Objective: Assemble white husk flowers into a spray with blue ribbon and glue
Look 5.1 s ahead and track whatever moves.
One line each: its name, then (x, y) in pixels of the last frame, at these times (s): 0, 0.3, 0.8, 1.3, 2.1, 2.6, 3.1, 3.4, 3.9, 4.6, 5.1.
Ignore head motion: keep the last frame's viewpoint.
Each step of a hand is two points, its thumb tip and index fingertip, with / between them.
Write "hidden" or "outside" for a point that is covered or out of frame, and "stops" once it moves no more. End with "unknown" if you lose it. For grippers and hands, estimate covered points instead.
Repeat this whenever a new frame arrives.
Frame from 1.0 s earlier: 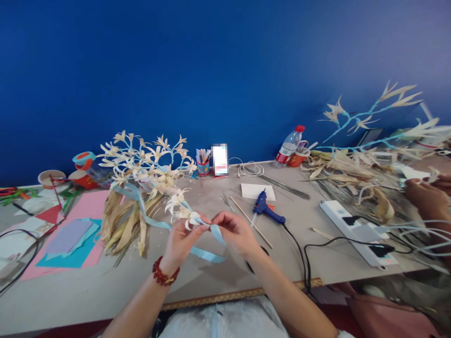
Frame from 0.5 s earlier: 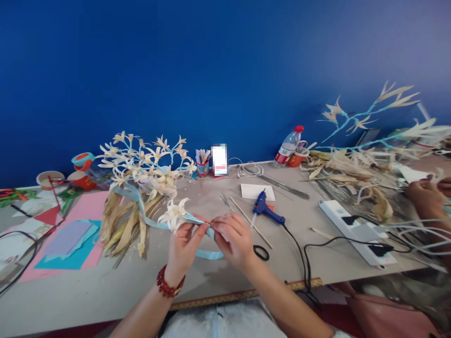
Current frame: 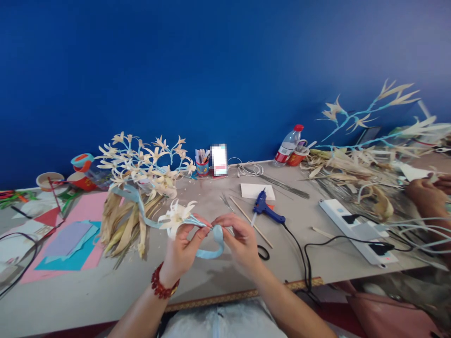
white husk flower spray with blue stem: (183, 219) (181, 209) (186, 221) (182, 230) (186, 228) (187, 225) (189, 222) (187, 226) (191, 209) (188, 210) (195, 207)
left hand: (206, 227)/(210, 227) (206, 222)/(208, 225) (209, 231)/(212, 231) (209, 233)/(214, 235) (212, 233)/(216, 238) (212, 235)/(216, 236) (211, 242)/(216, 246) (210, 245)/(214, 249) (211, 236)/(212, 230) (212, 236)/(214, 242) (211, 232)/(212, 232)
right hand: (220, 228)/(215, 229) (222, 231)/(213, 230) (222, 231)/(219, 232) (224, 235)/(224, 235) (225, 242)/(216, 237) (228, 236)/(226, 237) (224, 243)/(225, 241) (224, 245)/(223, 242) (221, 241)/(223, 243) (222, 242)/(226, 240) (225, 243)/(219, 245)

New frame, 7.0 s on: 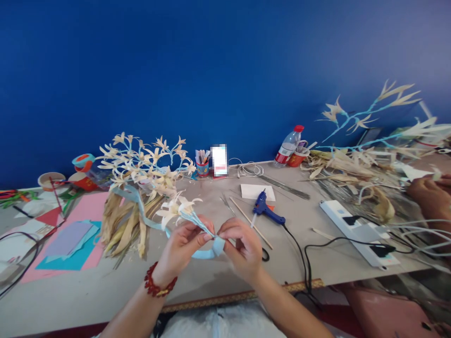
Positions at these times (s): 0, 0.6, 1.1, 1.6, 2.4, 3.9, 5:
white husk flower spray with blue stem: (185, 212) (177, 226) (175, 228) (164, 232) (194, 221) (181, 220) (182, 222)
long light blue ribbon: (159, 226) (150, 223) (148, 224) (142, 221) (166, 229) (157, 227) (154, 225)
blue hot glue gun: (265, 207) (265, 207) (265, 207) (265, 207) (265, 207) (272, 233) (252, 259)
single white husk flower: hidden hidden hidden (191, 172) (226, 211) (217, 212) (217, 212)
left hand: (211, 233)/(212, 234) (202, 235)/(205, 237) (197, 238)/(200, 240) (189, 243)/(191, 243) (217, 240)/(218, 239) (207, 233)/(208, 231) (209, 233)/(209, 231)
right hand: (223, 241)/(221, 241) (228, 249)/(219, 244) (221, 203)/(214, 198) (181, 179)/(183, 174) (228, 220)/(230, 223) (267, 241)/(261, 232) (251, 266)/(252, 267)

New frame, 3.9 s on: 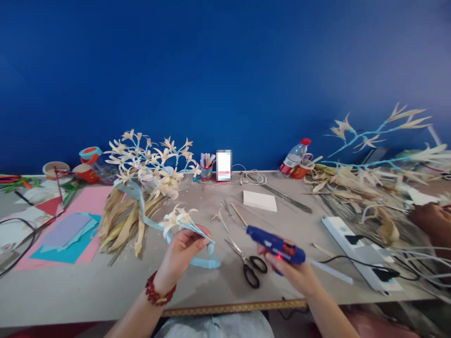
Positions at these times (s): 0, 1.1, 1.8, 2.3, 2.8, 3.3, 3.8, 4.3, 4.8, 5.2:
white husk flower spray with blue stem: (183, 222) (184, 224) (182, 224) (180, 223) (175, 219) (166, 221) (176, 223) (188, 216) (195, 215) (196, 214)
long light blue ribbon: (159, 227) (157, 225) (155, 224) (153, 223) (149, 219) (145, 219) (151, 223) (162, 227) stops
blue hot glue gun: (276, 245) (255, 270) (255, 273) (253, 274) (264, 272) (269, 216) stops
left hand: (209, 238)/(209, 236) (211, 238)/(211, 236) (209, 238)/(209, 236) (207, 238)/(207, 234) (202, 235)/(201, 231) (194, 235)/(194, 231) (200, 239)/(201, 237) (210, 239)/(211, 236) (215, 239)/(215, 235) (215, 241)/(215, 237)
right hand: (269, 252)/(263, 242) (251, 278)/(252, 279) (251, 282)/(252, 279) (253, 281)/(253, 281) (259, 275)/(257, 273) (272, 223)/(273, 216) (224, 228)/(227, 227) (217, 234)/(224, 232) (215, 237)/(223, 237) (214, 238)/(222, 239)

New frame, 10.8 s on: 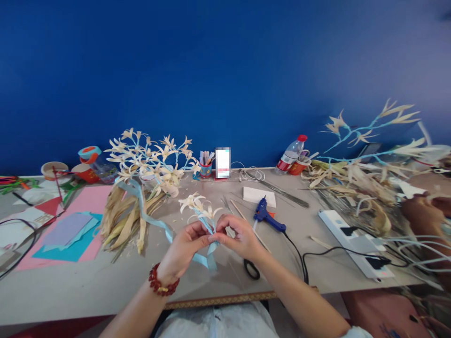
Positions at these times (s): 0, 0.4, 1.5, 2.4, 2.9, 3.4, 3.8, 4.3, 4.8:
white husk flower spray with blue stem: (197, 209) (198, 209) (198, 207) (199, 207) (195, 207) (189, 205) (187, 207) (184, 216) (183, 219)
long light blue ribbon: (163, 225) (164, 225) (165, 223) (165, 225) (164, 225) (163, 225) (163, 227) (153, 220) (152, 221)
single white husk flower: (211, 214) (212, 214) (211, 213) (212, 213) (210, 211) (205, 207) (204, 206) (203, 214) (203, 216)
right hand: (213, 237)/(218, 236) (215, 236)/(220, 236) (213, 234)/(219, 233) (214, 234)/(219, 234) (215, 236)/(217, 233) (227, 239)/(221, 240) (216, 242)/(212, 246) (225, 248)/(218, 247) (230, 244)/(222, 247)

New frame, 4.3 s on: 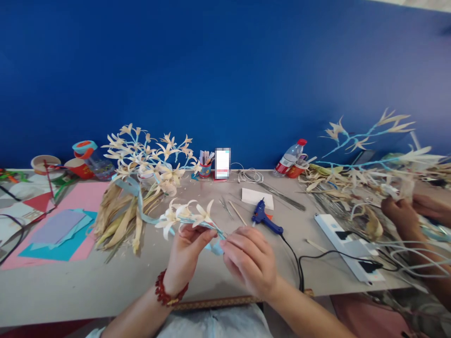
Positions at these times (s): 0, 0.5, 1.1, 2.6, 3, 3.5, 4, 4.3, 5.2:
white husk flower spray with blue stem: (185, 217) (183, 220) (185, 221) (189, 228) (190, 231) (192, 226) (188, 229) (186, 227) (190, 215)
single white husk flower: (204, 215) (205, 218) (209, 219) (214, 218) (221, 223) (222, 223) (215, 225) (206, 236) (208, 231)
left hand: (216, 231)/(214, 227) (216, 231)/(216, 228) (217, 235)/(217, 232) (222, 241)/(223, 240) (219, 242)/(221, 241) (219, 243)/(220, 247) (218, 244)/(222, 249) (218, 245)/(218, 247) (219, 237)/(219, 231)
right hand: (226, 252)/(219, 250) (231, 247)/(224, 250) (235, 239)/(235, 233) (236, 243)/(236, 242) (234, 246)/(236, 241) (234, 249)/(234, 243) (234, 250)/(234, 245) (232, 245)/(232, 240) (232, 240)/(235, 239)

